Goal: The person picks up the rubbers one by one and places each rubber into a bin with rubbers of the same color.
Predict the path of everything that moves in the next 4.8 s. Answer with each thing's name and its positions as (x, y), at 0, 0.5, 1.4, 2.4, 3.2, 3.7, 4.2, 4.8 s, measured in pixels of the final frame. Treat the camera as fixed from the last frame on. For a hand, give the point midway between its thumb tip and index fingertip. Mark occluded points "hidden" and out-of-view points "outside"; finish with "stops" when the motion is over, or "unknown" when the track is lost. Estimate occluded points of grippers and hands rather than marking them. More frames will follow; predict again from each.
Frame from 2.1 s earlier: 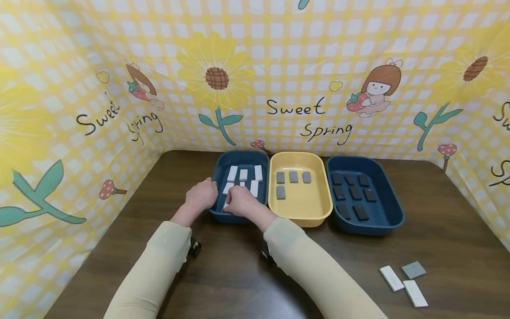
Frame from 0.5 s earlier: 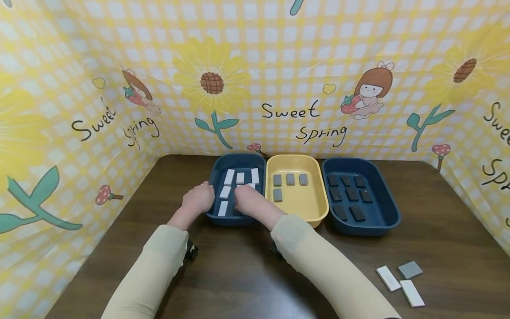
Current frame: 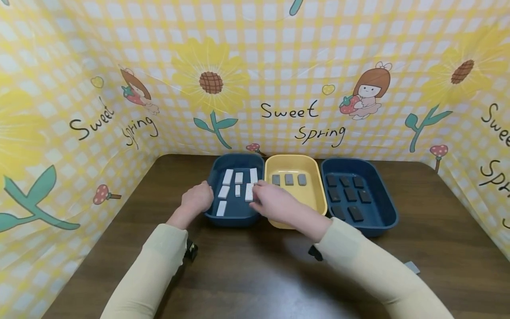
white rectangular eraser: (386, 279) (386, 279) (386, 279) (383, 275) (322, 234) (271, 214) (244, 201) (234, 206)
right hand: (244, 204) (308, 201) (370, 276) (368, 276) (308, 235) (258, 216) (235, 202) (224, 205)

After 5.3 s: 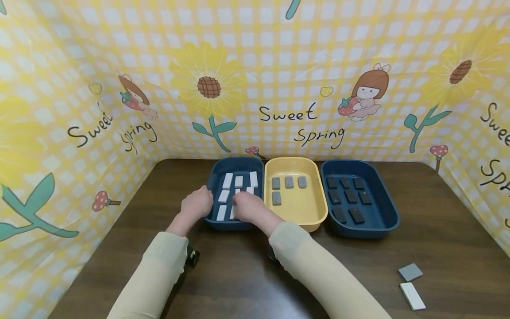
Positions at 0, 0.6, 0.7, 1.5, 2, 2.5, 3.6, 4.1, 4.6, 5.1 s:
white rectangular eraser: (412, 296) (412, 296) (412, 296) (412, 296) (412, 296) (412, 296) (412, 296) (414, 297) (408, 290) (402, 277)
right hand: (225, 209) (224, 210) (223, 210) (225, 198) (263, 205) (334, 225) (387, 292) (394, 295) (392, 292) (386, 278)

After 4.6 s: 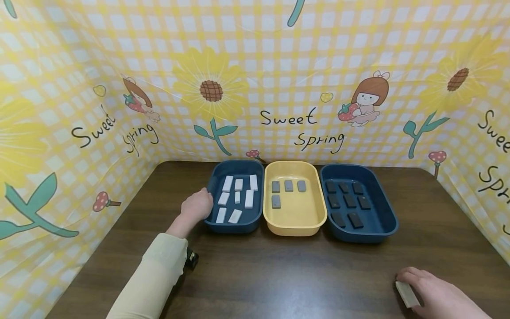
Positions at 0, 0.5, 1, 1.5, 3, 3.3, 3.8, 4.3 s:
white rectangular eraser: (407, 294) (401, 280) (353, 250) (304, 214) (245, 212) (246, 214) stops
right hand: (391, 296) (385, 282) (340, 251) (293, 217) (236, 212) stops

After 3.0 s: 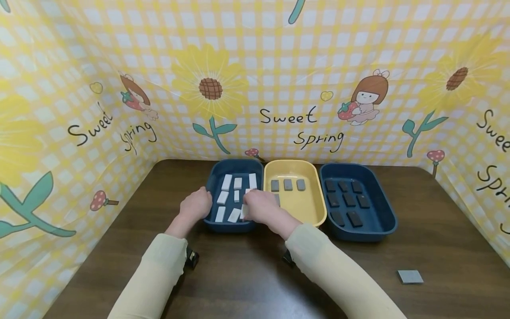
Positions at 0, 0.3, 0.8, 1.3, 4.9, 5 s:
gray rectangular eraser: (410, 276) (410, 276) (410, 276) (410, 276) hidden (410, 257)

